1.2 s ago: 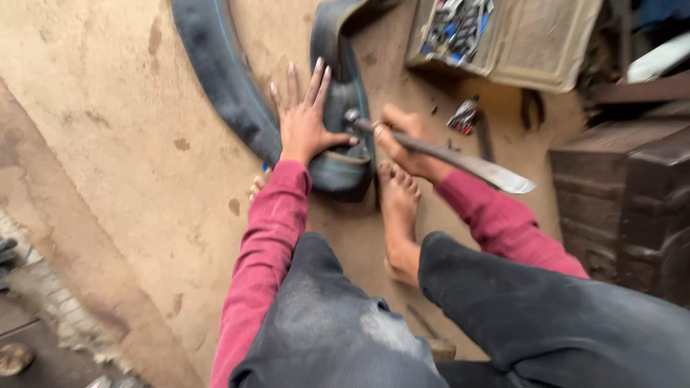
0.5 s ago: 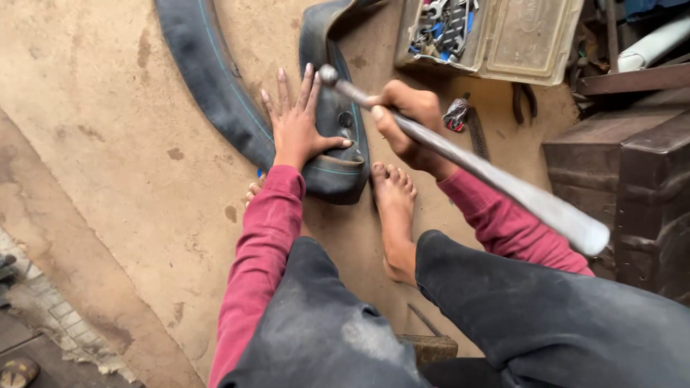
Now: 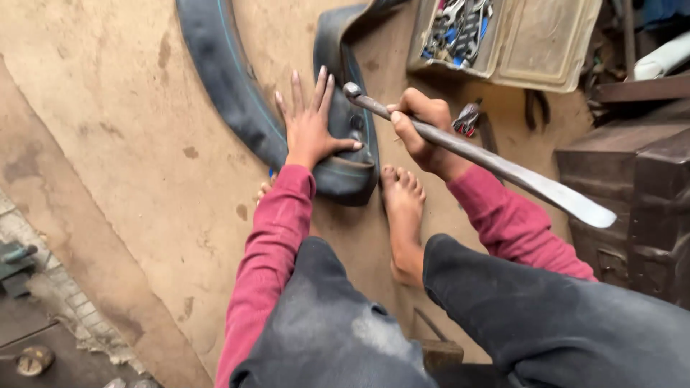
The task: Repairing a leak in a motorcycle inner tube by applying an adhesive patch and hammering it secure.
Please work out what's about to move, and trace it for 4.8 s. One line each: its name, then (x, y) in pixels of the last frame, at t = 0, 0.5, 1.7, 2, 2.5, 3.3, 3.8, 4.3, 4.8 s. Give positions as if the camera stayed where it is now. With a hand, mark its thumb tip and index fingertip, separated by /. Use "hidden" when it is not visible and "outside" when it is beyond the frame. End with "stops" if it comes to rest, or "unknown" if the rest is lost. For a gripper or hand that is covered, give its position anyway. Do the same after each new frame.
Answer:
metal tire lever: (469, 152) (451, 137) (423, 138) (454, 142) (455, 125) (464, 166) (435, 168) (434, 143) (502, 164)
left hand: (357, 152)/(327, 77) (352, 150)/(341, 85) (349, 147)/(338, 81) (351, 148)/(337, 81) (349, 146)/(336, 79) (347, 147)/(334, 79) (339, 155)/(334, 81) (341, 154)/(338, 81) (346, 116)/(299, 93)
right hand: (390, 118)/(394, 119) (380, 116)/(387, 123) (368, 120)/(382, 120) (375, 110)/(386, 112) (382, 97)/(392, 100) (380, 121)/(387, 125) (375, 129)/(378, 129) (379, 125)/(389, 128) (469, 168)/(470, 182)

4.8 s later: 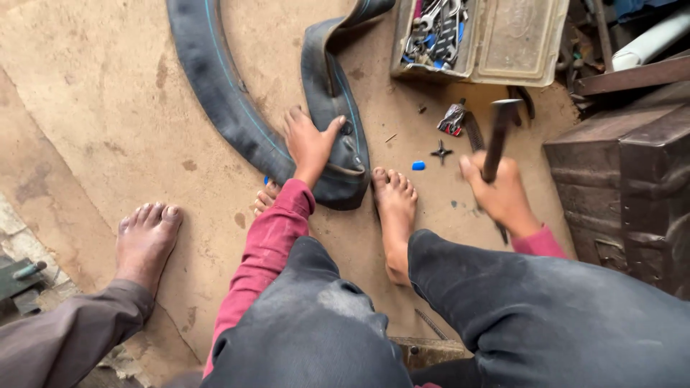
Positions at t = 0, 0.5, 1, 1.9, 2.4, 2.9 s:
metal tire lever: (493, 156) (465, 176) (439, 168) (427, 177) (425, 179) (429, 171)
black rubber inner tube: (341, 140) (342, 139) (346, 138) (350, 140) (355, 123) (358, 114)
left hand: (345, 122)/(299, 103) (342, 127)/(321, 122) (339, 126)/(337, 110) (359, 127)/(345, 99) (352, 107)/(348, 87) (175, 207)/(175, 195)
right hand: (461, 162)/(464, 176) (448, 199)/(456, 224) (444, 194)/(459, 206) (430, 200)/(445, 201) (431, 197)/(448, 200) (443, 189)/(455, 191)

